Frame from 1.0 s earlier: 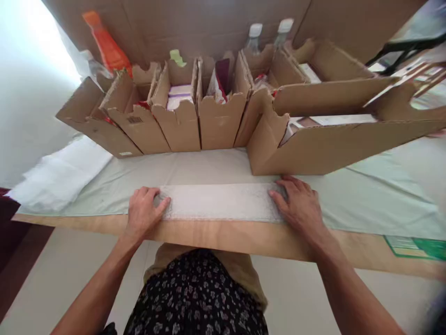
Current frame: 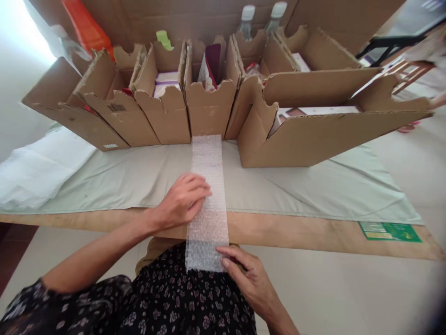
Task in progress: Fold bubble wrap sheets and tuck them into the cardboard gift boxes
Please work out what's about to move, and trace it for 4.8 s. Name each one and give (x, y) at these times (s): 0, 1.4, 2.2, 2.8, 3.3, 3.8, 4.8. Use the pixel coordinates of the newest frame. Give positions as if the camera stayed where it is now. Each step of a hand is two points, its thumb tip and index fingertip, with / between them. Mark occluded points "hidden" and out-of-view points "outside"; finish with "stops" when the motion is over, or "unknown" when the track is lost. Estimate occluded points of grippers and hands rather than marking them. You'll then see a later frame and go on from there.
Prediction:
long bubble wrap sheet: (208, 205) (201, 185) (199, 189) (197, 192) (194, 195) (202, 216) (300, 106)
left hand: (202, 194)/(214, 195) (193, 217)/(198, 215) (188, 202)/(192, 197) (189, 203)/(190, 193) (182, 196)/(182, 187) (195, 216)/(196, 202) (265, 145)/(275, 136)
right hand: (222, 257)/(213, 250) (219, 217)/(208, 210) (214, 214)/(209, 201) (209, 211)/(204, 201) (208, 205)/(203, 196) (213, 232)/(214, 200) (310, 102)/(323, 104)

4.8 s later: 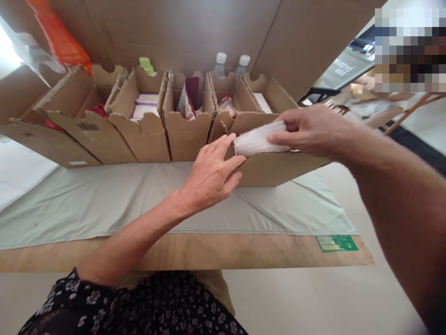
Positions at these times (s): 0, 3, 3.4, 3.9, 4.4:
cardboard box with white carton: (282, 156) (337, 174) (328, 166) (309, 127) (308, 122)
left hand: (235, 171)/(243, 163) (312, 270)/(315, 218) (201, 214)/(208, 203) (179, 218)/(186, 211) (179, 218)/(184, 212)
right hand: (268, 137)/(277, 140) (354, 193)/(346, 182) (306, 203)/(313, 187) (299, 159)/(304, 147) (298, 151)/(301, 150)

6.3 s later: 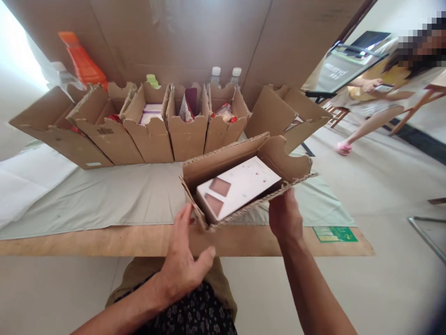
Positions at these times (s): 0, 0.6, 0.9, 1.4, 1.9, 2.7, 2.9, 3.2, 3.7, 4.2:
square bubble wrap sheet: hidden hidden hidden (15, 181) (8, 186) (122, 235) (120, 234) (143, 244) (143, 260) (150, 225)
cardboard box with white windowed carton: (240, 184) (217, 167) (228, 159) stops
left hand: (206, 243)/(193, 206) (182, 206)/(176, 182) (190, 202)/(181, 173) (35, 196)/(34, 190) (16, 186)/(25, 193) (143, 269)/(153, 276) (131, 278)/(142, 277) (80, 256)/(82, 250) (101, 267)/(102, 278) (117, 205)/(117, 205)
right hand: (281, 187)/(264, 172) (234, 192)/(237, 185) (236, 192)/(243, 183) unknown

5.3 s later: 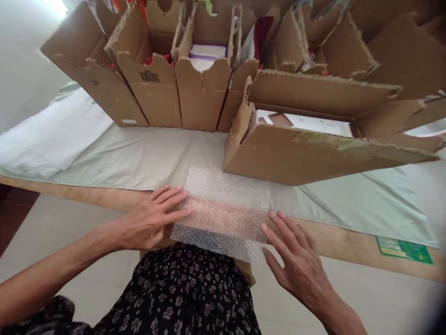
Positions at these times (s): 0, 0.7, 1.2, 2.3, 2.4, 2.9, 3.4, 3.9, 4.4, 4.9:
square bubble wrap sheet: (222, 214) (231, 206) (227, 204) (232, 221) (227, 211) (200, 187) (204, 184) (202, 193) (198, 198) (196, 200)
left hand: (162, 222)/(191, 211) (191, 203)/(185, 207) (222, 235)/(222, 199) (199, 204)/(216, 205) (193, 180)/(210, 178) (189, 218)/(196, 213) (189, 199)/(190, 190) (190, 203)/(193, 195) (189, 204)/(193, 199) (193, 217)/(196, 200)
right hand: (268, 241)/(256, 224) (267, 213)/(275, 200) (224, 227)/(226, 200) (270, 247)/(260, 250) (257, 243)/(249, 248) (203, 221)/(198, 214) (214, 211)/(212, 201) (214, 211)/(210, 202) (207, 209)/(201, 200) (206, 204)/(199, 199)

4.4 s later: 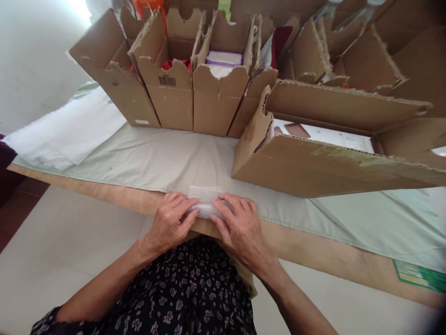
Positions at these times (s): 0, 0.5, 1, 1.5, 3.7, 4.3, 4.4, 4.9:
square bubble wrap sheet: (205, 202) (204, 204) (234, 249) outside (277, 131) stops
cardboard box with white windowed carton: (328, 145) (328, 145) (328, 145) (328, 145) (339, 152) outside (416, 176) (396, 196)
left hand: (196, 208)/(200, 202) (200, 222)/(203, 204) (236, 251)/(241, 242) (260, 182)/(277, 147) (279, 175)/(262, 132) (327, 204)/(320, 132) (292, 209)/(285, 145) (320, 271)/(339, 215)
right hand: (214, 215)/(208, 204) (214, 209)/(207, 204) (245, 262)/(239, 216) unknown

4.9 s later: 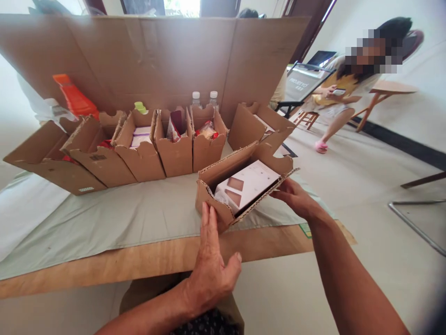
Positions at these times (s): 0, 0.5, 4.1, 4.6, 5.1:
cardboard box with white windowed carton: (242, 186) (254, 168) (221, 136) stops
cardboard box with red snack bag: (208, 136) (208, 136) (208, 136) (197, 180) (212, 188)
left hand: (234, 253)/(213, 208) (278, 262)/(264, 204) (155, 245)/(162, 220) (164, 238)/(170, 226) (181, 264)/(173, 231)
right hand: (266, 191)/(263, 176) (264, 147)/(255, 148) (216, 162)/(212, 147) (201, 217)/(186, 218) (240, 170)/(232, 168)

